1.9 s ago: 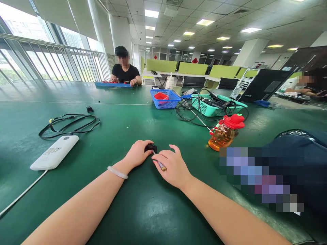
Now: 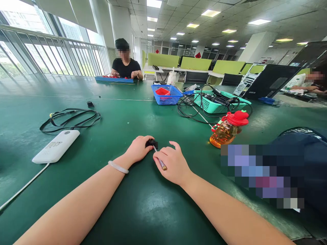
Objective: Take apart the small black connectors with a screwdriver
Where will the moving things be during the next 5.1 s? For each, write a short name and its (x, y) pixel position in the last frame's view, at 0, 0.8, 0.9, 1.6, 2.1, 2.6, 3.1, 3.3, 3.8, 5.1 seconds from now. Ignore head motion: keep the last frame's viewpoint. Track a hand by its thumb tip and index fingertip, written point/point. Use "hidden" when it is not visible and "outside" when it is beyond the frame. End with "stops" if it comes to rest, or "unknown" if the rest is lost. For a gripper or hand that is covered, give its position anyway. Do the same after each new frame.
clear-handled screwdriver: (160, 161) (162, 159) (162, 158) (165, 154) (169, 148) (172, 144) (173, 143) (174, 142) (171, 147) (169, 146)
right hand: (156, 157)/(155, 160) (159, 156)/(157, 159) (159, 155)/(157, 158) (159, 153)/(157, 156) (163, 148)/(160, 149) (167, 142)/(165, 144) (172, 139)/(168, 142) (173, 138)/(169, 142) (169, 138)/(168, 148) (164, 146)/(163, 148)

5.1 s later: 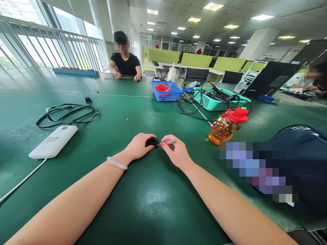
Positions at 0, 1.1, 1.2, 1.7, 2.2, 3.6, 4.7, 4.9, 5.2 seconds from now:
clear-handled screwdriver: (168, 142) (166, 143) (167, 143) (160, 145) hidden (165, 140) (183, 137) (178, 137) (184, 136)
small black and metal connector insert: (172, 147) (172, 147) (172, 147) (172, 147) (172, 147) (172, 147) (168, 148) (166, 148) (165, 147)
left hand: (154, 146)/(156, 138) (155, 147)/(156, 138) (155, 147)/(156, 138) (156, 146)/(157, 139) (154, 145)/(156, 139) (155, 146)/(157, 138) (144, 137)/(147, 135) (143, 136)/(147, 136) (146, 137)/(146, 138)
right hand: (163, 143)/(162, 144) (163, 143)/(163, 140) (162, 143)/(164, 133) (164, 147)/(153, 141) (161, 151)/(148, 148) (166, 140)/(164, 133) (188, 130)/(188, 123) (182, 132)/(182, 124) (188, 130)/(190, 122)

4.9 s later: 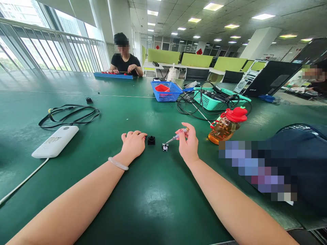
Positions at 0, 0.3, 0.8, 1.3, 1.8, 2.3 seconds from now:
clear-handled screwdriver: (177, 136) (183, 135) (177, 138) (177, 137) (174, 138) (171, 140)
small black connector: (151, 140) (151, 140) (152, 142) (158, 144) (127, 162) hidden
small black and metal connector insert: (165, 147) (164, 147) (160, 150) (162, 151) (131, 169) hidden
left hand: (143, 136)/(146, 136) (146, 136)/(146, 137) (157, 145)/(158, 133) (167, 154)/(164, 148) (135, 172)/(136, 166) (64, 173)/(74, 164)
right hand: (181, 131)/(181, 124) (187, 130)/(189, 122) (180, 133)/(180, 125) (180, 133)/(179, 125) (177, 134)/(175, 126) (174, 136)/(172, 128)

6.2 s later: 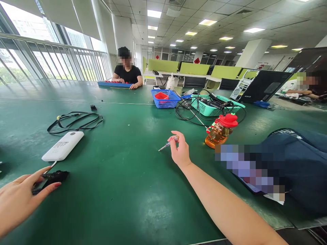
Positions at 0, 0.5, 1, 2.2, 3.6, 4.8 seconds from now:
clear-handled screwdriver: (169, 143) (169, 143) (169, 144) (166, 145) (161, 156) (184, 133)
small black connector: hidden (59, 177) hidden (69, 173) (152, 145) (152, 146)
right hand: (172, 139)/(171, 133) (173, 139)/(171, 133) (173, 139)/(171, 133) (169, 142)/(166, 135) (159, 154)/(156, 157) (178, 137)/(180, 135)

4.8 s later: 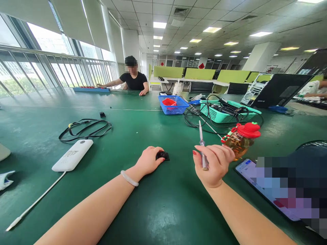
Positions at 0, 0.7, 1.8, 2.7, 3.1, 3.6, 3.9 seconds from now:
clear-handled screwdriver: (202, 146) (204, 141) (206, 135) (175, 169) (176, 168) (173, 170) (170, 170)
right hand: (196, 150)/(198, 148) (196, 148)/(200, 141) (198, 146)/(196, 136) (172, 168)/(169, 168) (172, 166)/(170, 167) (171, 169)/(168, 170) (168, 173)/(166, 172)

